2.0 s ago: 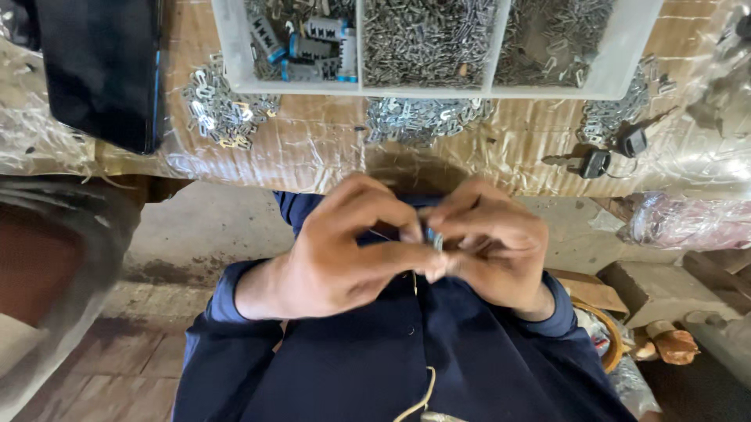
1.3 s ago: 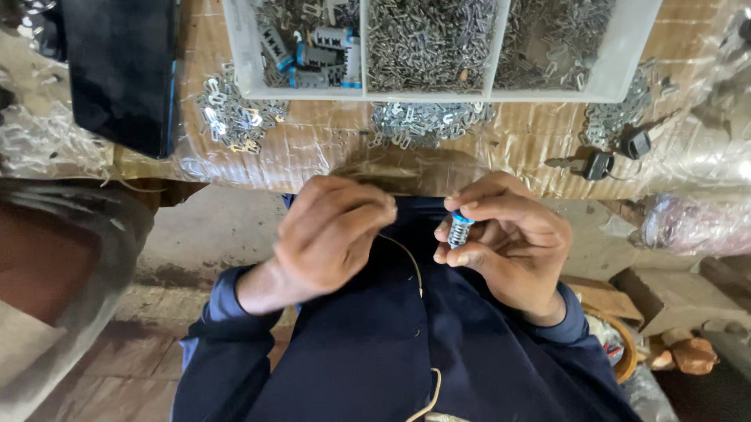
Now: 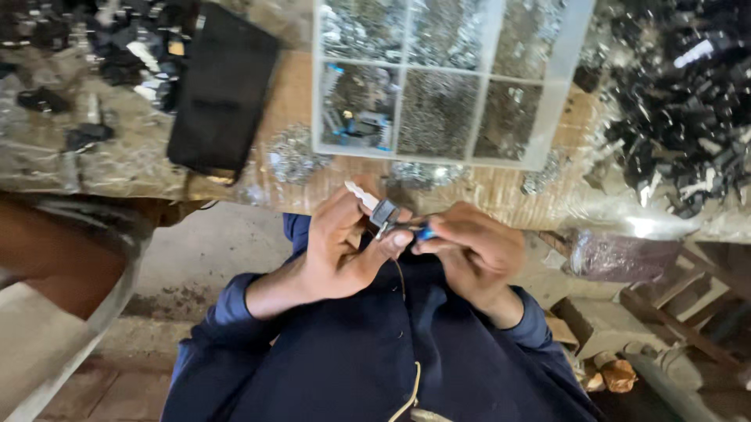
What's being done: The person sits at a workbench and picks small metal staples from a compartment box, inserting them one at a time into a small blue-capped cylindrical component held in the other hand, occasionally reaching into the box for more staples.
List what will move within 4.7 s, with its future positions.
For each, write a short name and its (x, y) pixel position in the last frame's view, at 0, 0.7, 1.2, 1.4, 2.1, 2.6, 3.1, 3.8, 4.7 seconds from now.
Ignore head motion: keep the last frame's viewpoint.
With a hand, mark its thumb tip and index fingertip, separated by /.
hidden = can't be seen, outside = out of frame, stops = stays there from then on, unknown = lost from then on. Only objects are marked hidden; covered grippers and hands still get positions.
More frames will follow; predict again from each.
blue-capped lock cylinder: hidden hidden hidden (470, 75) (472, 126) (465, 138) (456, 141) (469, 128) (466, 135)
left hand: (402, 234)/(397, 219) (305, 181)/(297, 165) (291, 204)/(282, 190) (346, 178)/(350, 160) (424, 133)/(433, 116) (445, 140)/(455, 123) (437, 146)/(448, 124) (433, 131)/(437, 113) (449, 129)/(452, 117)
right hand: (438, 238)/(441, 225) (403, 127)/(387, 106) (400, 116)/(375, 95) (470, 90)/(463, 57) (460, 150)/(484, 110) (461, 154)/(483, 119) (459, 153)/(468, 129) (458, 150)/(484, 117) (459, 151)/(483, 121)

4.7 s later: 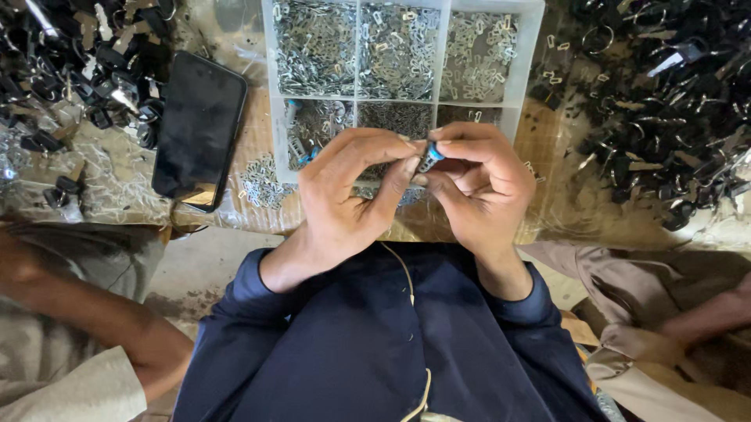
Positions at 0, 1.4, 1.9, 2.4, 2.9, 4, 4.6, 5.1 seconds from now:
blue-capped lock cylinder: (429, 157) (426, 159) (421, 165) (438, 144) (427, 154) (435, 151) (430, 161) (421, 170)
left hand: (406, 156)/(405, 146) (405, 160)/(395, 152) (405, 173)/(395, 167) (401, 153)/(399, 141) (406, 170)/(409, 152) (397, 161)/(394, 150) (412, 164)/(408, 155) (408, 174)/(399, 162)
right hand: (426, 172)/(443, 145) (422, 171)/(443, 152) (418, 172)/(428, 156) (428, 165)/(449, 133) (425, 168)/(437, 147) (426, 170)/(447, 137) (420, 175)/(434, 145) (412, 176)/(421, 154)

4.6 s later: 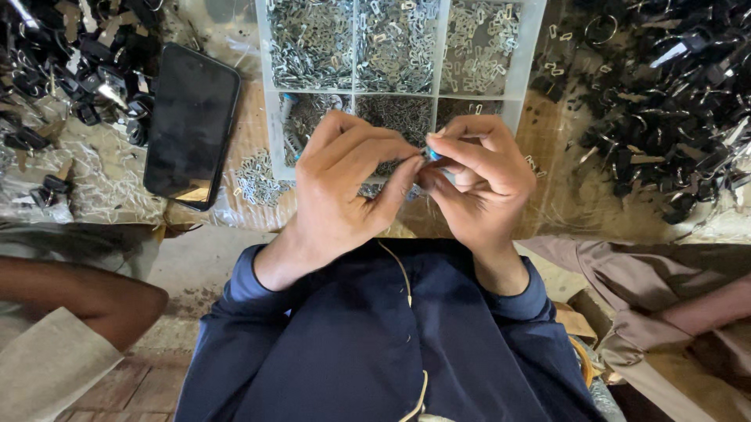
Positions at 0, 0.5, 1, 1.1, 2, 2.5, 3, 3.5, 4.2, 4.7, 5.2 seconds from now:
blue-capped lock cylinder: (429, 156) (421, 165) (431, 144) (430, 147) (428, 145) (425, 154) (427, 148) (418, 159) (434, 141) (430, 149) (423, 152)
left hand: (412, 159)/(408, 150) (408, 170)/(399, 157) (403, 155)/(403, 142) (410, 156)/(407, 144) (400, 154)/(405, 136) (402, 157)/(404, 147) (404, 154)/(405, 136) (406, 161)/(402, 147) (396, 148)/(402, 130) (403, 157)/(402, 129) (390, 155)/(377, 133)
right hand: (420, 170)/(434, 140) (411, 171)/(421, 148) (423, 162)/(446, 125) (424, 161)/(443, 129) (419, 161)/(441, 131) (417, 163)/(435, 142) (415, 163)/(442, 134) (418, 165)/(428, 145) (421, 160)/(446, 131) (418, 161)/(443, 140) (414, 165)/(432, 139)

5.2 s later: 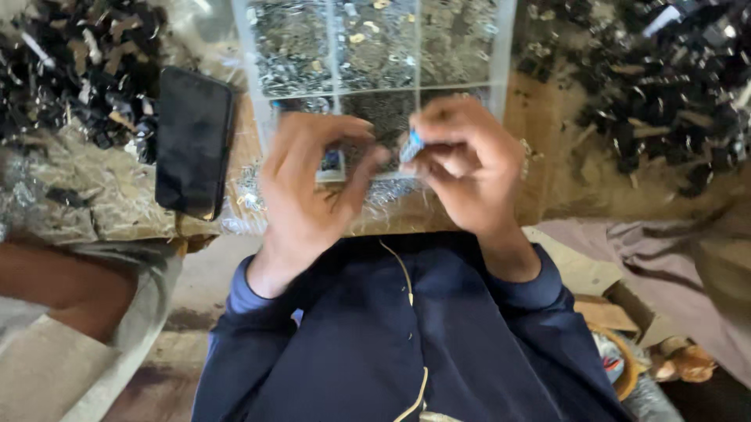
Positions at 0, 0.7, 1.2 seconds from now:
blue-capped lock cylinder: (412, 145) (481, 267) (472, 246)
left hand: (379, 151)/(362, 130) (495, 98)/(499, 87) unknown
right hand: (406, 159)/(418, 131) (467, 278)/(489, 259) (461, 258)/(480, 238)

